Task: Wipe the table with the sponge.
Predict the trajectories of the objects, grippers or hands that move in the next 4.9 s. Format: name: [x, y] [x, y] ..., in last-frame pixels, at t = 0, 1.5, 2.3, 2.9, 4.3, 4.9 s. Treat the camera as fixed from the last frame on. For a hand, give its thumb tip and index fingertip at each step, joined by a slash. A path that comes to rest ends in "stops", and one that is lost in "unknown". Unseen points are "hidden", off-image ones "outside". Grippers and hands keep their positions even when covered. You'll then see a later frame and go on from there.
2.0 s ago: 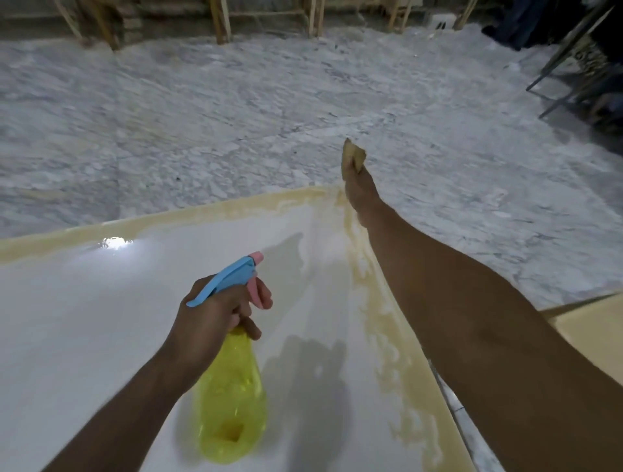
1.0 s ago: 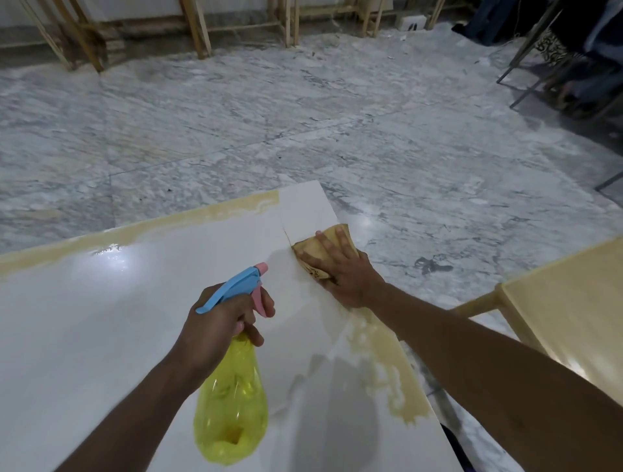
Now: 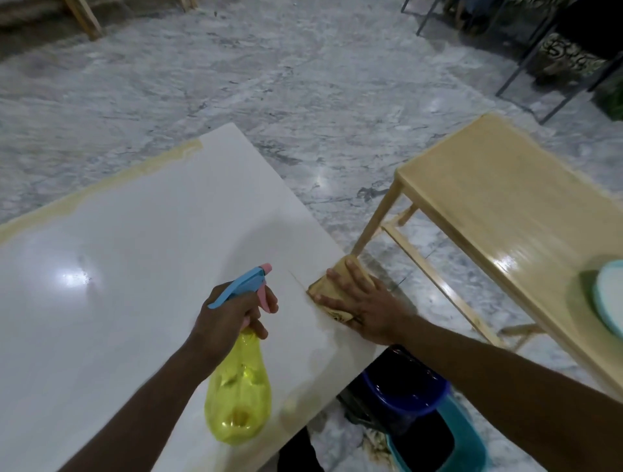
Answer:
tan sponge cloth: [340, 287] [110, 423] [108, 268] [213, 120] [40, 224] outside
yellow spray bottle with blue and pink trigger: [239, 369] outside outside [4, 289] outside outside
left hand: [250, 309]/[274, 296] outside outside/[22, 315] [32, 235]/[49, 224] outside outside
right hand: [340, 317]/[320, 292] [155, 389]/[115, 386] [131, 234]/[110, 246] [195, 106]/[210, 122] outside/[10, 205] outside

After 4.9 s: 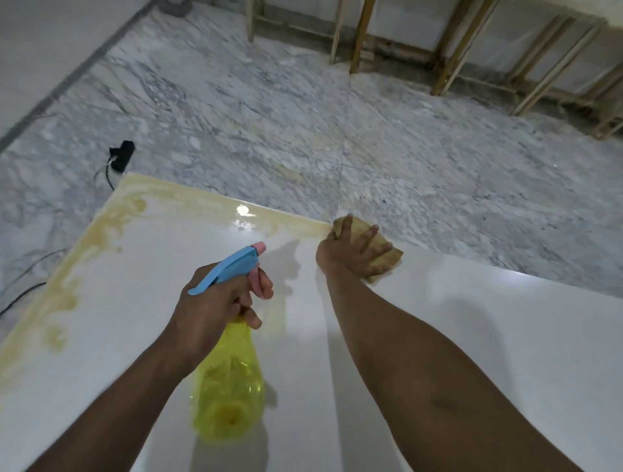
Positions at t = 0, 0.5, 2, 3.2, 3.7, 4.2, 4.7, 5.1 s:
tan sponge cloth: [365, 247] [224, 212] [100, 306] [140, 200] [135, 203] [67, 291] outside outside
yellow spray bottle with blue and pink trigger: [229, 362] outside outside outside outside outside outside hidden
left hand: [240, 296]/[274, 273] [6, 295]/[56, 269] outside outside outside outside unknown
right hand: [333, 232]/[351, 215] [181, 200]/[208, 180] [135, 250]/[88, 269] [123, 167]/[139, 181] [92, 211]/[107, 186] [17, 313]/[22, 277] outside outside

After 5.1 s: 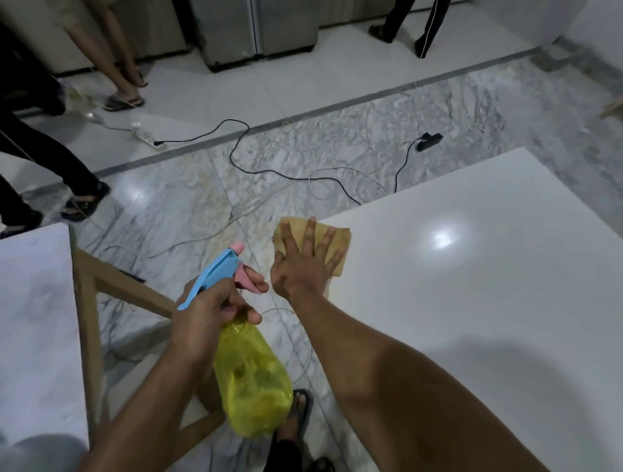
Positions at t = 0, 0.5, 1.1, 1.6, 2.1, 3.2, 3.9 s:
tan sponge cloth: [311, 246] [263, 259] [337, 272] [345, 266] [328, 183] [356, 327] outside
yellow spray bottle with blue and pink trigger: [245, 356] [223, 390] [234, 413] [248, 397] [249, 373] outside outside
left hand: [237, 303]/[260, 292] [224, 324]/[240, 324] [258, 335]/[273, 339] [271, 325]/[290, 318] [253, 319]/[269, 320] [278, 431]/[301, 430] outside
right hand: [278, 252]/[288, 222] [266, 242]/[260, 250] [363, 245]/[333, 252] [374, 242]/[343, 247] [322, 185]/[320, 174] [336, 372]/[325, 346] outside

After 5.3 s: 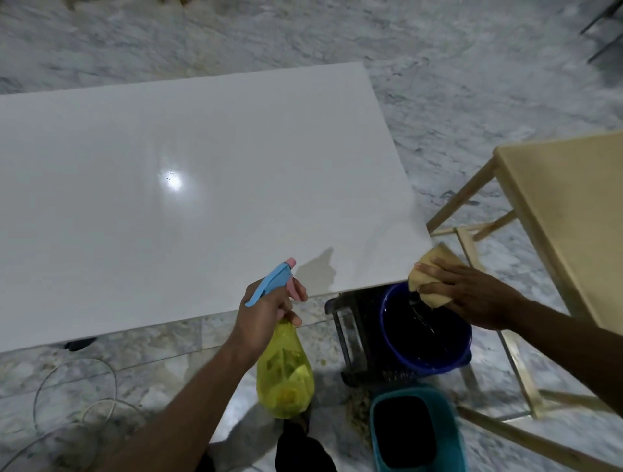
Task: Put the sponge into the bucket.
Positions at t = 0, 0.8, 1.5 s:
tan sponge cloth: [434, 273] [421, 274] [412, 247]
yellow spray bottle with blue and pink trigger: [282, 351] [274, 354] [380, 230]
left hand: [282, 299]/[299, 298] [286, 300]/[299, 271] [389, 197]/[393, 187]
right hand: [439, 300]/[420, 289] [437, 258]/[428, 254] [425, 244]/[425, 224]

